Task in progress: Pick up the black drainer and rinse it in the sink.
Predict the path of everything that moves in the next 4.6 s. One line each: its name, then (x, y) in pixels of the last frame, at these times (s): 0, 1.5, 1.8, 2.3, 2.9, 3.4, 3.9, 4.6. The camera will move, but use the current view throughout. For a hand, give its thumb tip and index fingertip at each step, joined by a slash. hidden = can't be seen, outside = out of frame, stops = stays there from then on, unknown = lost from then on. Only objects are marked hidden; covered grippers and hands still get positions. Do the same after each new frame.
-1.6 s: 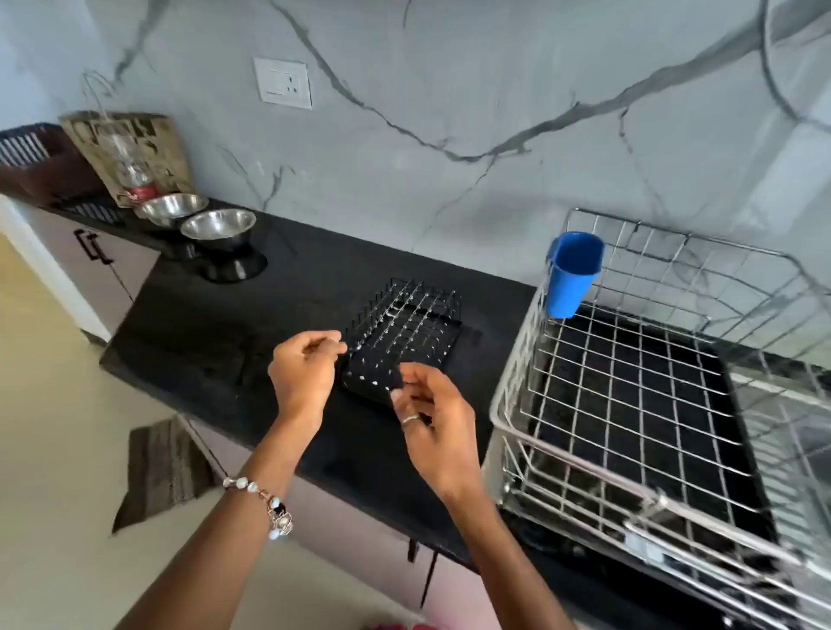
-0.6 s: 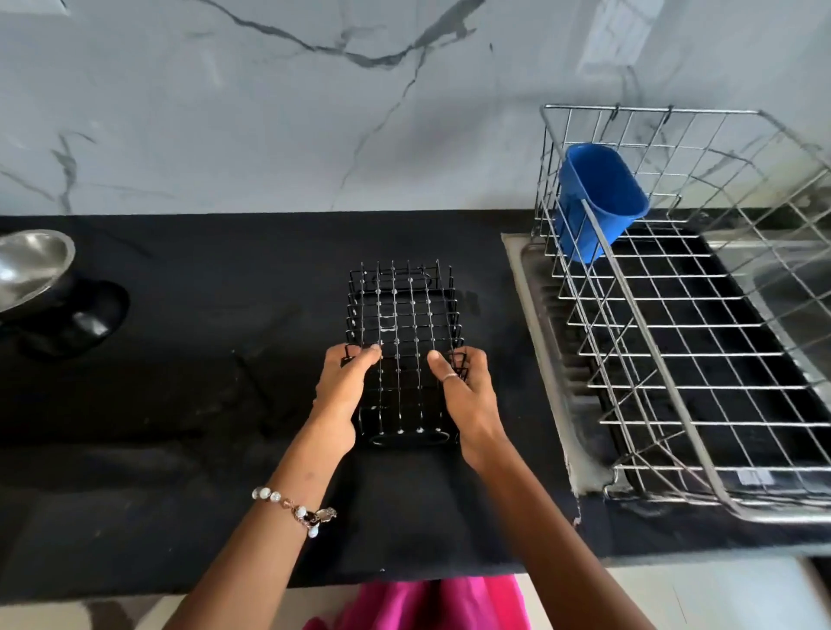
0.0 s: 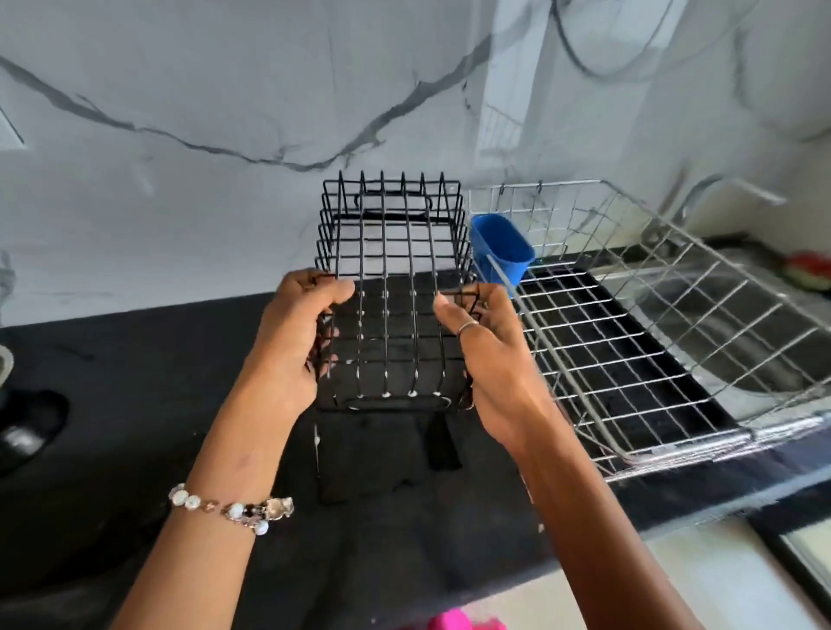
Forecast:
black wire drainer basket: (393, 294) outside outside (769, 294) (754, 296) (748, 302) (740, 301) (752, 298)
chrome tap handle: (653, 247) (653, 247) (653, 247) (653, 247) (664, 246) (673, 244) (693, 239) (726, 230)
left hand: (357, 284)/(346, 287) outside outside (746, 290)/(730, 297) (746, 291)/(702, 301) (740, 296)/(690, 301) (734, 300)/(687, 300) (754, 293)/(696, 286)
right hand: (439, 298)/(450, 297) outside outside (761, 241)/(748, 230) (712, 253)/(692, 232) (706, 235)/(693, 235) (688, 256)/(666, 249) (749, 231)/(738, 235)

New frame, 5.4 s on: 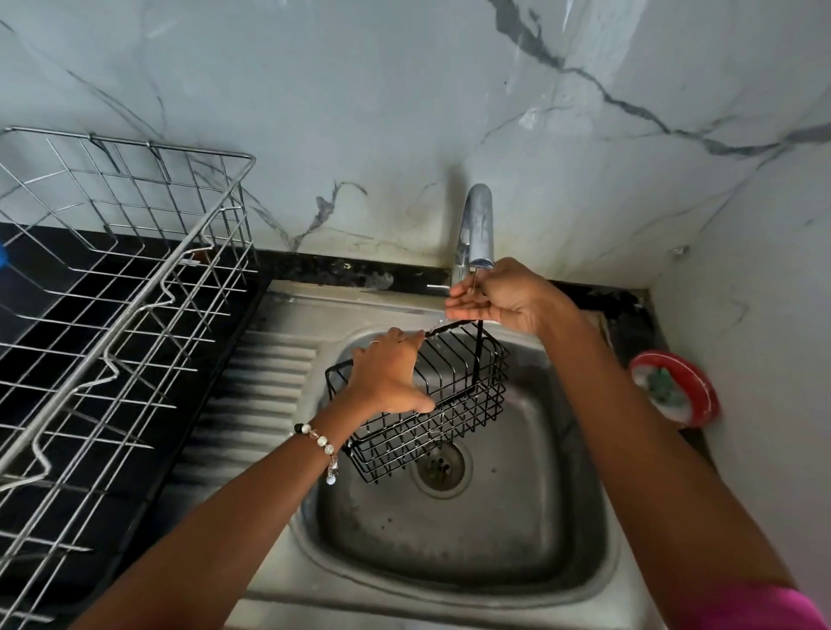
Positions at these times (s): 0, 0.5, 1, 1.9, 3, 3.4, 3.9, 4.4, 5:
black wire drainer basket: (421, 397) (418, 398) (411, 398) (425, 402) (431, 397) (433, 392) (441, 393) (428, 393) (430, 390)
left hand: (429, 410)/(421, 331) (423, 414)/(416, 341) (416, 417)/(407, 341) (424, 411)/(401, 360) (423, 425)/(399, 356) (421, 428)/(390, 351) (406, 323)/(419, 345) (423, 334)/(438, 340) (415, 332)/(430, 333)
right hand: (471, 301)/(455, 302) (472, 303)/(457, 302) (463, 297)/(455, 299) (480, 297)/(464, 300) (472, 289)/(453, 288) (447, 335)/(454, 311) (448, 382)/(452, 362) (470, 297)/(449, 296) (468, 295)/(447, 294)

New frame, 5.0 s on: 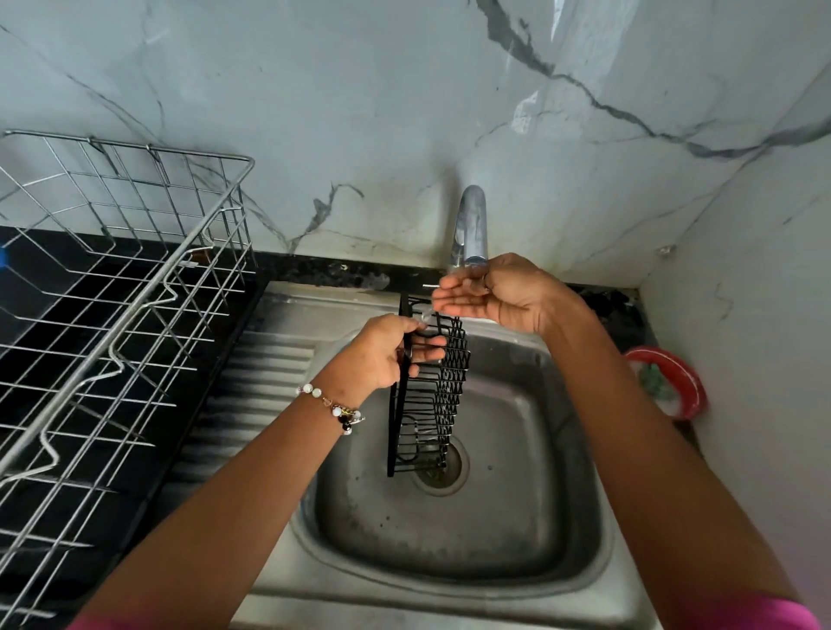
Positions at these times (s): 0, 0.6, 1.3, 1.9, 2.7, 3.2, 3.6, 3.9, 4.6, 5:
black wire drainer basket: (427, 386) (423, 384) (417, 398) (406, 391) (421, 391) (429, 386) (433, 383) (428, 379) (422, 380) (415, 386)
left hand: (412, 330)/(427, 330) (410, 328)/(425, 336) (412, 321)/(419, 329) (376, 309)/(393, 322) (374, 340)/(394, 355) (423, 310)/(420, 326) (423, 309)/(427, 318) (422, 302)/(422, 318) (392, 298)/(398, 308) (379, 309)/(386, 321)
right hand: (463, 293)/(443, 292) (469, 297)/(445, 297) (475, 292)/(450, 291) (474, 292)/(458, 297) (428, 345)/(440, 340) (436, 359)/(435, 353) (464, 289)/(445, 291) (469, 293)/(453, 298) (472, 296)/(445, 294) (475, 304)/(453, 308)

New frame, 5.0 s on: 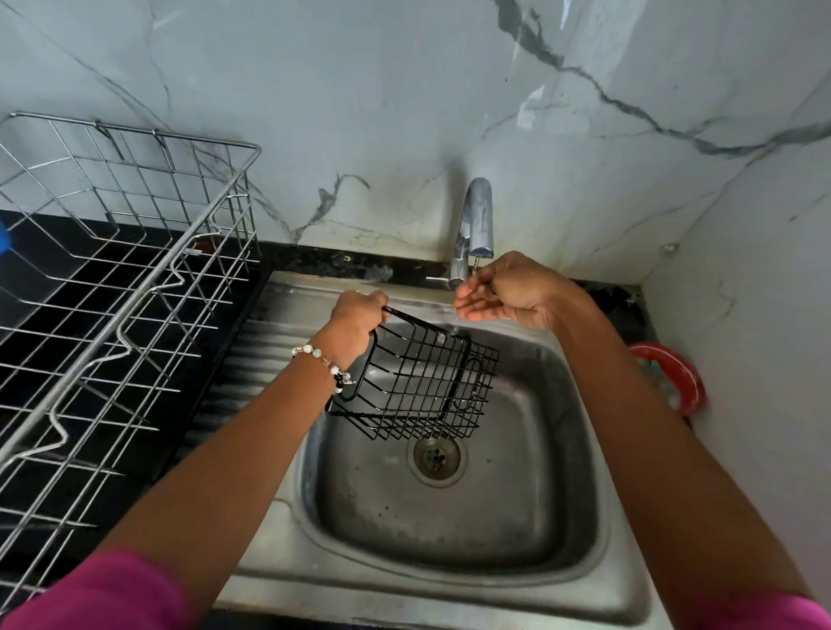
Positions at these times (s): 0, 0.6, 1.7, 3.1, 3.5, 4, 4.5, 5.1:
black wire drainer basket: (417, 377) (415, 375) (420, 380) (411, 373) (408, 369) (403, 379) stops
left hand: (383, 300)/(389, 311) (381, 300)/(380, 311) (367, 324)/(364, 335) (399, 323)/(408, 337) (394, 319)/(407, 330) (395, 335)/(408, 344) (396, 347)/(406, 360) (384, 342)/(394, 351)
right hand: (479, 296)/(457, 299) (475, 294)/(456, 297) (470, 341)/(487, 320) (476, 297)/(454, 293) (479, 293)/(455, 286) (478, 276)/(457, 278) (478, 278)/(460, 284) (485, 286)/(469, 288)

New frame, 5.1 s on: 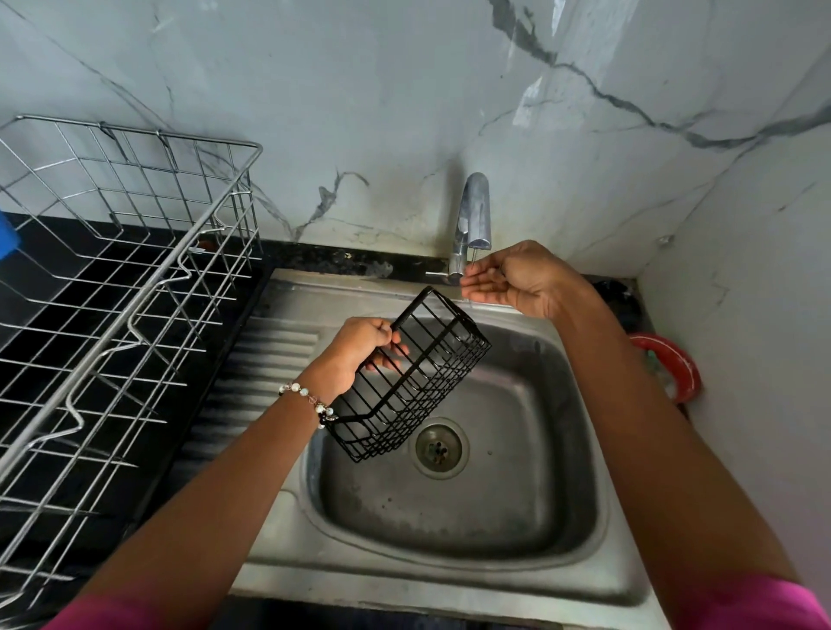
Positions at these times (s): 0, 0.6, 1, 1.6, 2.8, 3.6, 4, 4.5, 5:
black wire drainer basket: (408, 375) (401, 369) (401, 370) (412, 367) (425, 357) (414, 343) (415, 309) (416, 314) (403, 303)
left hand: (385, 335)/(396, 344) (355, 329)/(367, 328) (355, 329)/(370, 327) (369, 326)/(383, 322) (369, 338)/(379, 326) (356, 339)/(360, 326) (366, 322)/(366, 307) (367, 325)/(367, 311) (357, 319)/(355, 306)
right hand: (484, 278)/(468, 281) (482, 269)/(467, 277) (472, 273)/(449, 275) (476, 276)/(462, 286) (479, 283)/(463, 287) (480, 277)/(452, 274) (476, 282)/(454, 282) (479, 288)/(462, 289) (486, 291)/(463, 289)

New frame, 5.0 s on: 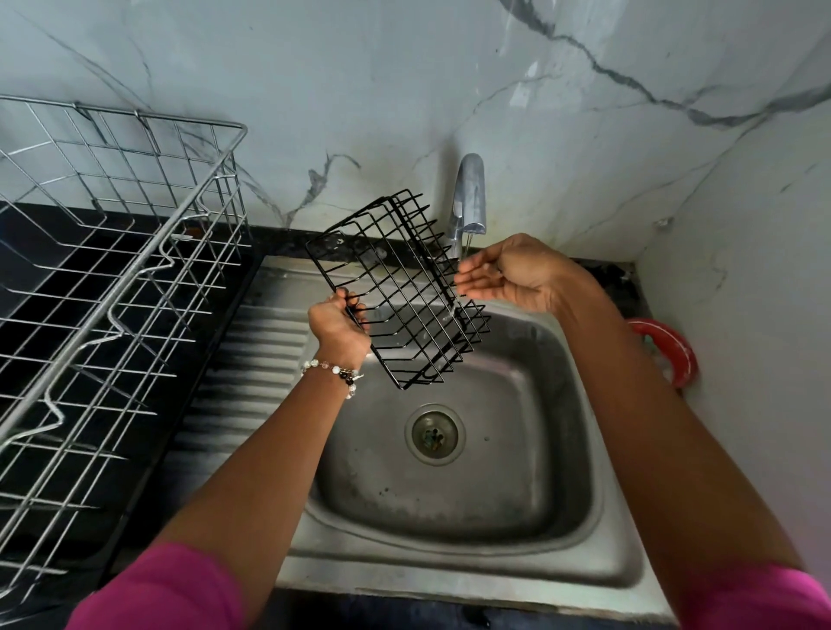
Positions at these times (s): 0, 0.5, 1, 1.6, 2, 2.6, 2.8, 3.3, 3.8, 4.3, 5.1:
black wire drainer basket: (397, 290) (389, 285) (399, 320) (441, 340) (451, 335) (424, 334) (429, 342) (460, 338) (492, 336) (510, 324) (482, 315)
left hand: (350, 307)/(348, 293) (339, 305)/(336, 292) (341, 313)/(347, 300) (447, 331)/(454, 331) (381, 301)/(360, 278) (358, 322)/(362, 318) (369, 305)/(373, 312) (387, 288)/(394, 311) (407, 295)/(423, 320) (411, 292)/(433, 320) (401, 276)/(408, 279)
right hand: (482, 277)/(458, 275) (482, 279)/(461, 276) (453, 261)/(455, 278) (501, 274)/(489, 326) (524, 345)/(512, 334) (490, 288)/(476, 277) (473, 285)/(454, 279) (474, 286)/(454, 285) (469, 294)/(448, 296) (477, 301)/(454, 295) (466, 301)/(440, 292)

